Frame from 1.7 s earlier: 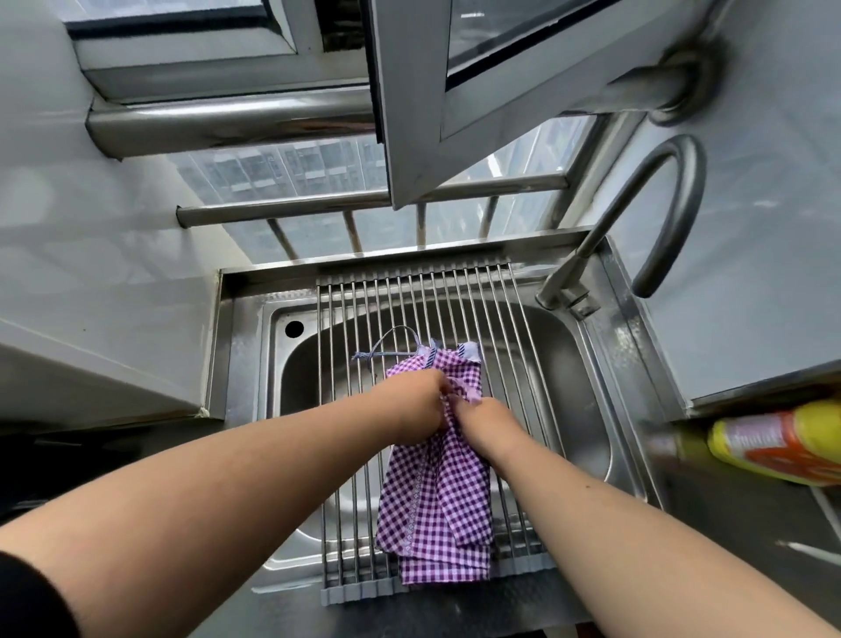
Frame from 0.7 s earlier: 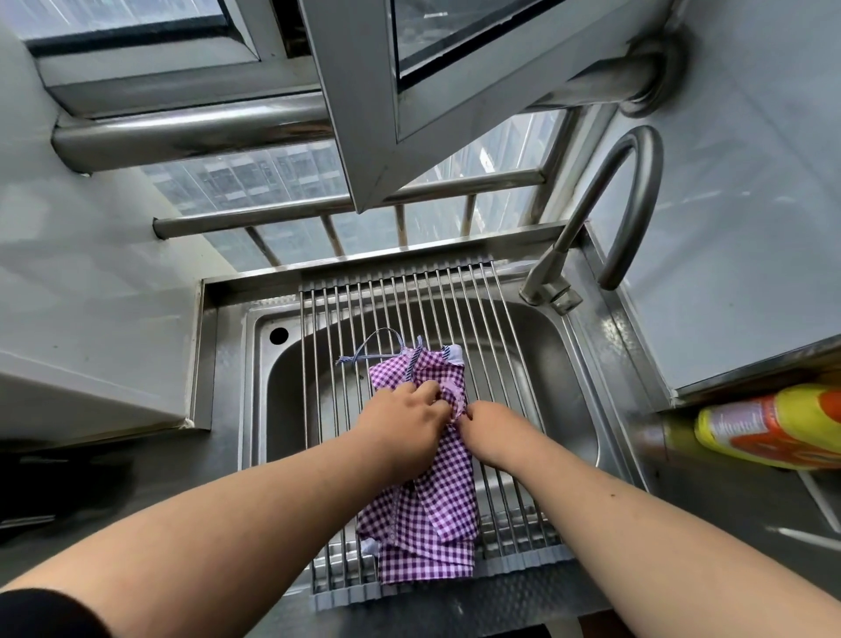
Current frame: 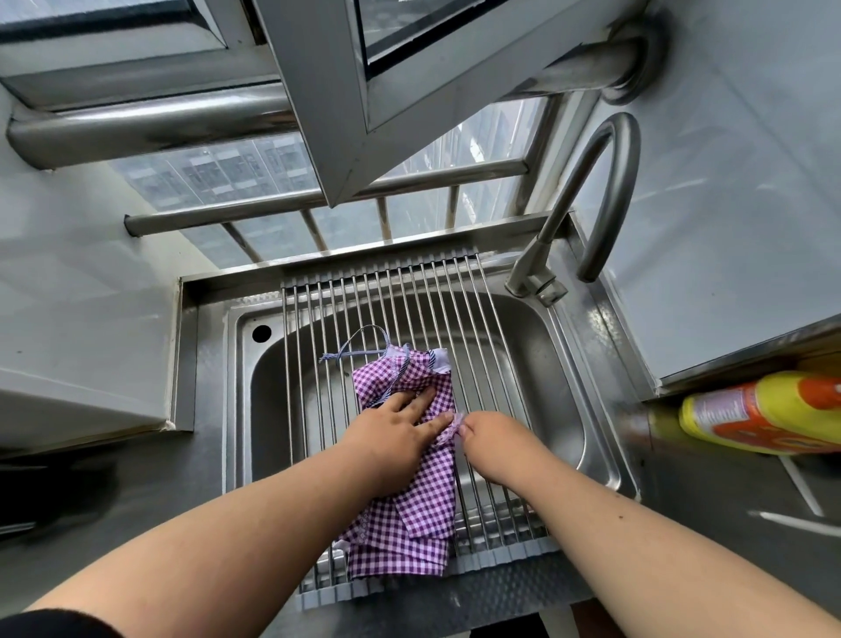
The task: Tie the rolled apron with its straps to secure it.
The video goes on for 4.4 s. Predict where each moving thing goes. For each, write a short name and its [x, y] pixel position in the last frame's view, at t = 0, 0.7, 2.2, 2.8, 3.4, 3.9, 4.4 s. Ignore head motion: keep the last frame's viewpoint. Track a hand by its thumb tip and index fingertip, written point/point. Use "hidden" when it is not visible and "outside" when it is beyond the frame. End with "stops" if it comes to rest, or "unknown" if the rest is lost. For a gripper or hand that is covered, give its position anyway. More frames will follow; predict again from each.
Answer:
purple checkered apron: [415, 476] [410, 478] [413, 473] [412, 479] [403, 481] [401, 496] [402, 495]
left hand: [413, 438]/[453, 404] [436, 418]/[455, 413] [449, 411]/[449, 416] [452, 411]/[445, 419] [436, 407]/[426, 415] [436, 418]/[424, 422] [437, 418]/[421, 424]
right hand: [461, 423]/[462, 442] [446, 390]/[461, 401] [442, 403]/[454, 405] [455, 419]/[464, 428] [437, 402]/[428, 401] [430, 432]/[443, 437] [447, 438]/[465, 447]

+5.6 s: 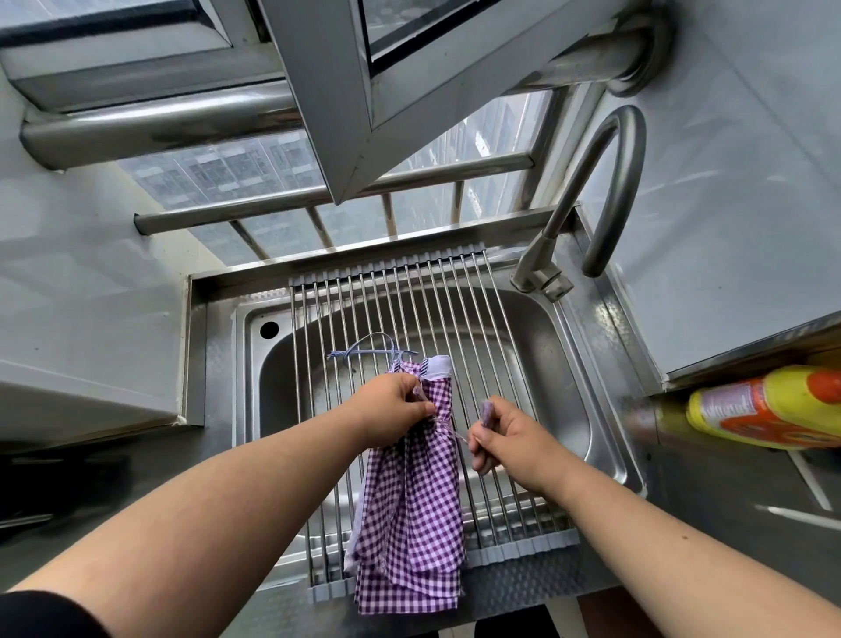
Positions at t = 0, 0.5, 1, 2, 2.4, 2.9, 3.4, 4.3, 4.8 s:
left hand: [430, 404]/[424, 413] [440, 403]/[433, 411] [431, 390]/[424, 400] [436, 415]/[432, 412] [434, 415]/[432, 405] [438, 411]/[447, 407] [441, 410]/[446, 411] [423, 412]/[416, 412] [417, 442]/[419, 419]
right hand: [476, 427]/[478, 426] [481, 417]/[487, 395] [460, 440]/[477, 454] [440, 418]/[435, 408] [443, 416]/[435, 418] [450, 423]/[450, 418] [451, 419]/[448, 414] [446, 432]/[457, 443] [427, 393]/[446, 390]

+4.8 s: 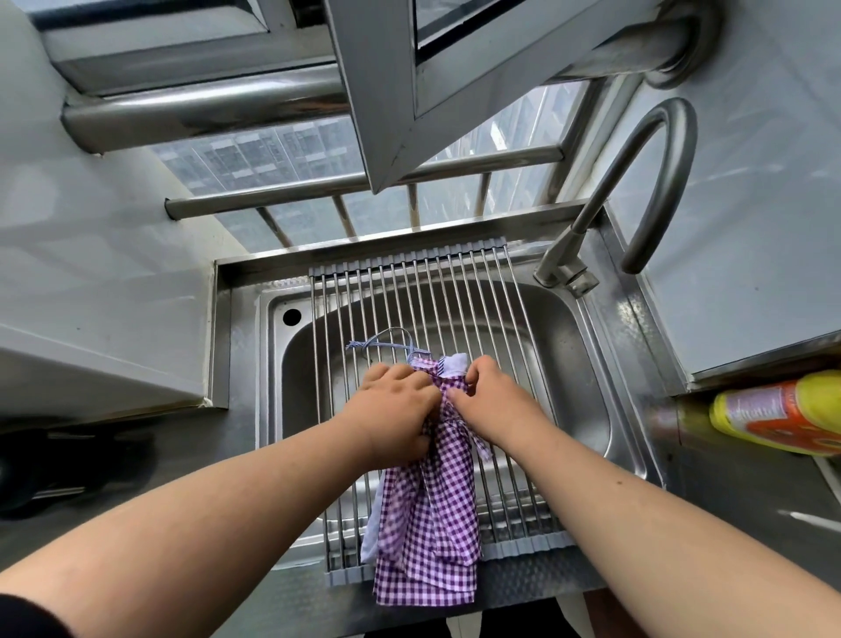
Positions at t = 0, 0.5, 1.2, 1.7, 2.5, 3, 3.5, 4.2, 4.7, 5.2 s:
purple checkered apron: [430, 481] [428, 486] [420, 481] [413, 457] [407, 505] [396, 528] [397, 551] [408, 560] [407, 568] [392, 557]
left hand: [438, 432]/[440, 410] [426, 427]/[420, 425] [413, 344]/[404, 364] [401, 337]/[403, 344] [387, 340]/[390, 342] [384, 351]/[379, 351] [392, 371]/[387, 378] [386, 403]/[377, 436] [375, 399]/[362, 424] [348, 402]/[355, 407]
right hand: [449, 385]/[468, 382] [460, 389]/[472, 390] [441, 392]/[441, 365] [438, 409]/[430, 349] [409, 359]/[413, 383] [398, 356]/[389, 366] [391, 394]/[401, 394] [418, 409]/[395, 421] [364, 431]/[384, 417] [402, 351]/[394, 369]

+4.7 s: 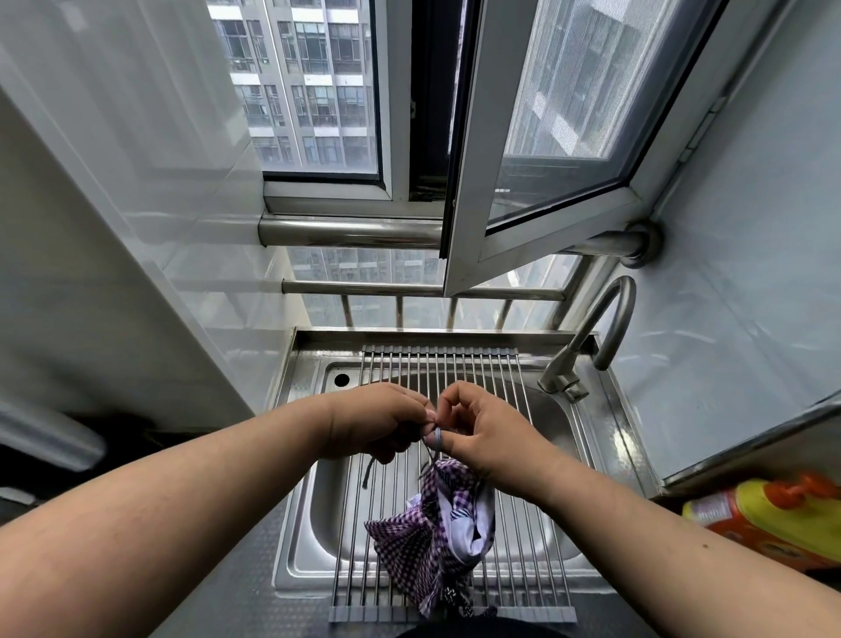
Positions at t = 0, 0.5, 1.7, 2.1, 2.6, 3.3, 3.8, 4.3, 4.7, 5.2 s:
purple checkered apron: [436, 535] [425, 532] [424, 526] [420, 523] [422, 521] [421, 525] [428, 525] [429, 525] [426, 527] [422, 526]
left hand: [428, 420]/[422, 428] [410, 419]/[415, 422] [430, 408]/[437, 406] [418, 414]/[435, 414] [424, 401]/[426, 411] [429, 405]/[421, 414] [432, 413]/[420, 428] [432, 410]/[432, 423] [428, 407]/[428, 419] [371, 383]/[378, 401]
right hand: [422, 435]/[436, 426] [450, 391]/[445, 400] [451, 400]/[446, 389] [420, 415]/[412, 407] [423, 403]/[422, 406] [431, 400]/[435, 405] [434, 406]/[429, 400] [444, 408]/[443, 409] [422, 402]/[435, 409] [434, 414]/[436, 424]

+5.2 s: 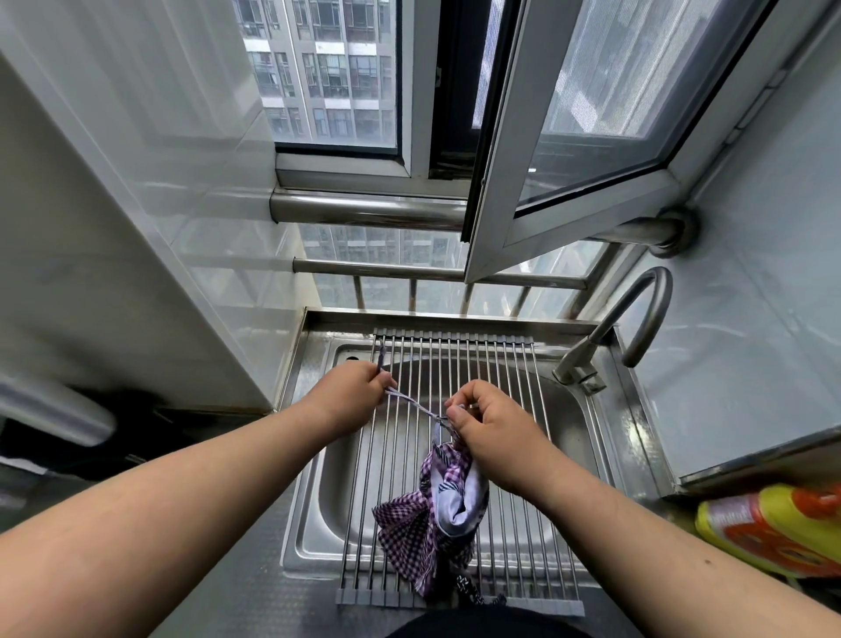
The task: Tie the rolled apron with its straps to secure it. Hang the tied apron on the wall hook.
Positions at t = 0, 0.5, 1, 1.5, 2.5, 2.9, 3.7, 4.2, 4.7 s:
purple checkered apron: [435, 520] [431, 516] [434, 521] [440, 510] [636, 598] hidden hidden hidden hidden
left hand: [384, 370]/[391, 388] [404, 375]/[394, 407] [444, 428]/[441, 428] [459, 404]/[446, 406] outside unknown
right hand: [451, 406]/[453, 416] [440, 404]/[443, 414] [447, 392]/[446, 399] [455, 431]/[446, 422] [830, 553]/[789, 465] unknown

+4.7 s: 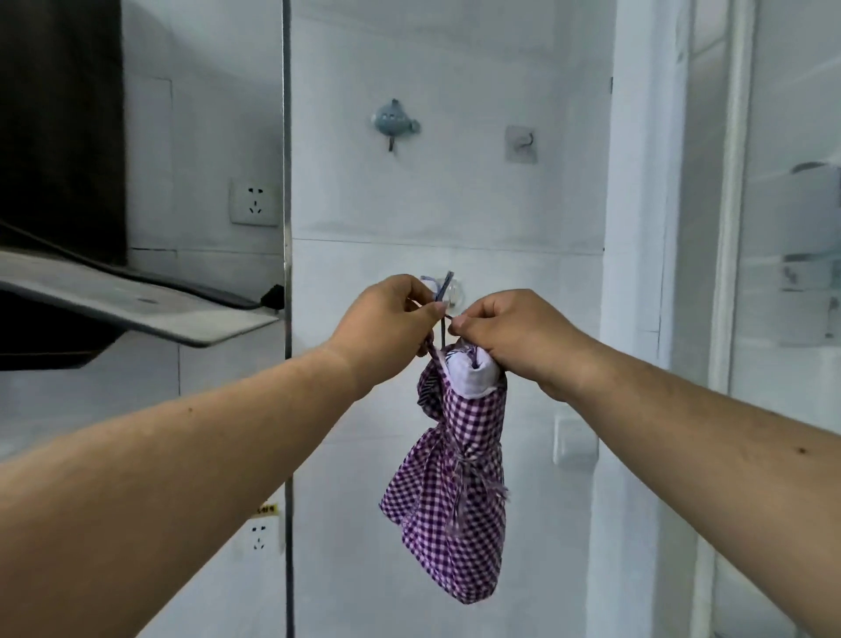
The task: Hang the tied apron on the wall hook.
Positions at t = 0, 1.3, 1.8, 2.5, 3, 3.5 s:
purple checkered apron: [455, 471] [459, 421] [467, 431] [470, 429] [461, 430] [454, 427]
left hand: [437, 303]/[430, 312] [438, 299]/[434, 306] [450, 325]/[436, 340] [480, 383]/[464, 390] [447, 392]/[444, 395] [449, 453]/[449, 449]
right hand: [455, 320]/[454, 334] [458, 299]/[480, 305] [479, 349]/[478, 341] [452, 401]/[451, 391] [467, 421]/[463, 417] [477, 486]/[461, 474]

